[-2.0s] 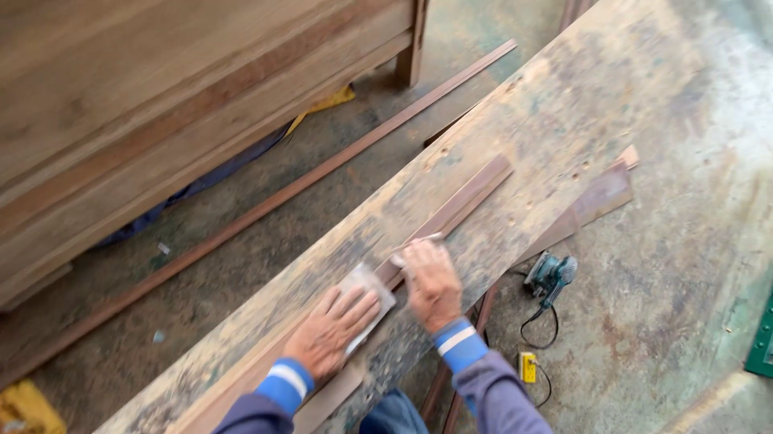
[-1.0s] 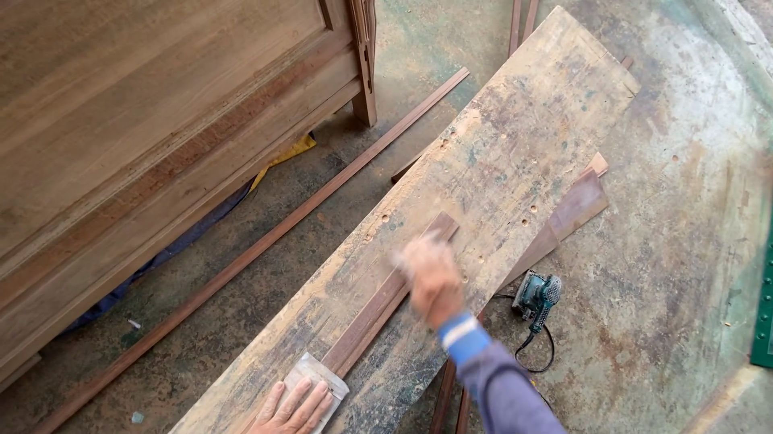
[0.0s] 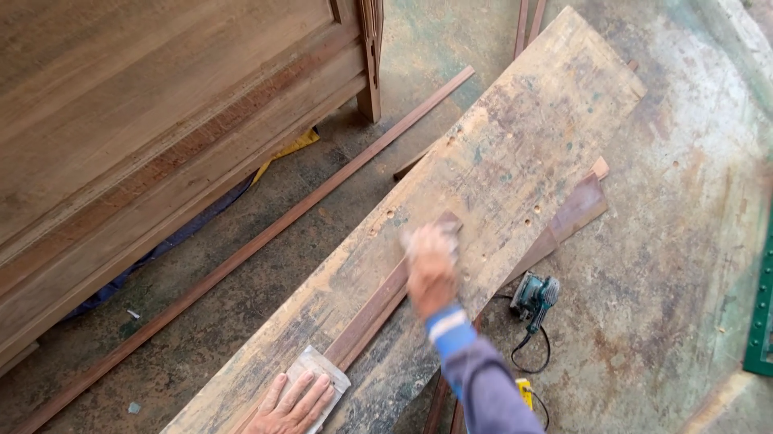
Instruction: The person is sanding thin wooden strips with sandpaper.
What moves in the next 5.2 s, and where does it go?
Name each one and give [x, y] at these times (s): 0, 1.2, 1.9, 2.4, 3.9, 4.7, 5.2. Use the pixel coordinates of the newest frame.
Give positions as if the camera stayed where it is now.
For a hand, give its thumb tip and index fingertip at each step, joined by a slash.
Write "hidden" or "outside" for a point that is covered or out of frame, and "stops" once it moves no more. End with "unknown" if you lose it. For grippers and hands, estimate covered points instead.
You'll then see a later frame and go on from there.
folded sandpaper piece: [429, 239] [440, 213] [424, 279] [438, 259] [452, 217] [376, 313] [443, 249]
right hand: [407, 241]/[414, 234] [412, 227]/[411, 233] [407, 286]/[409, 271] [424, 266]/[432, 253] [433, 218]/[435, 221] [367, 316]/[350, 312] [429, 256]/[426, 254]

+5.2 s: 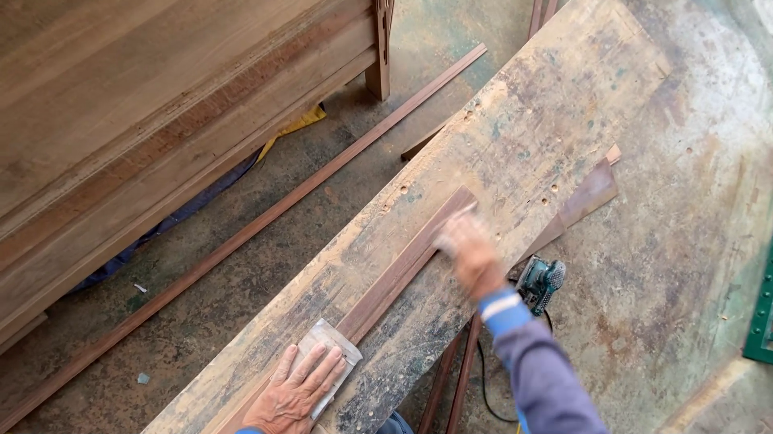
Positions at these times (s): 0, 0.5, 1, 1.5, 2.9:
folded sandpaper piece: [455, 228] [444, 226] [382, 300] [377, 290] [428, 228]
flat gray sandpaper sheet: [326, 357] [326, 359] [325, 355] [328, 349] outside
left hand: [331, 403]/[343, 363] [335, 410]/[344, 364] [329, 398]/[344, 362] [319, 393]/[347, 351] outside
right hand: [440, 235]/[438, 233] [426, 228]/[424, 228] [372, 310]/[366, 293] [366, 305]/[365, 286] [410, 232]/[406, 215]

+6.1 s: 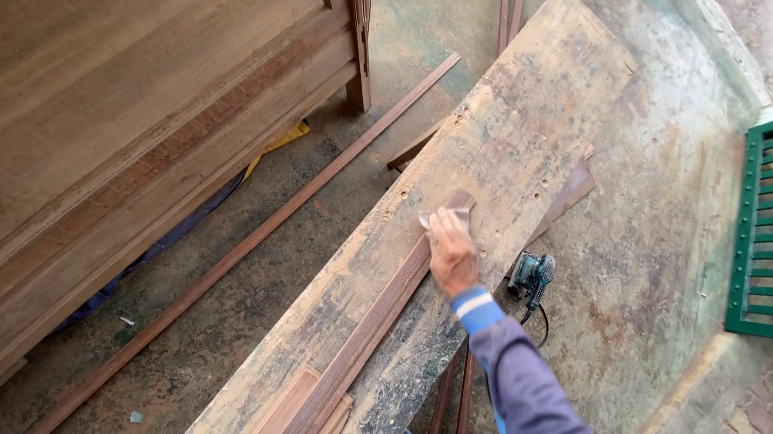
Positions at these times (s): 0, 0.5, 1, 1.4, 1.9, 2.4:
folded sandpaper piece: [444, 221] [321, 379] [337, 395] [417, 286] [370, 330] outside
right hand: [432, 228]/[437, 213] [319, 394]/[299, 388] [323, 388]/[308, 380] [397, 294]/[397, 272] [356, 344]/[354, 321] outside

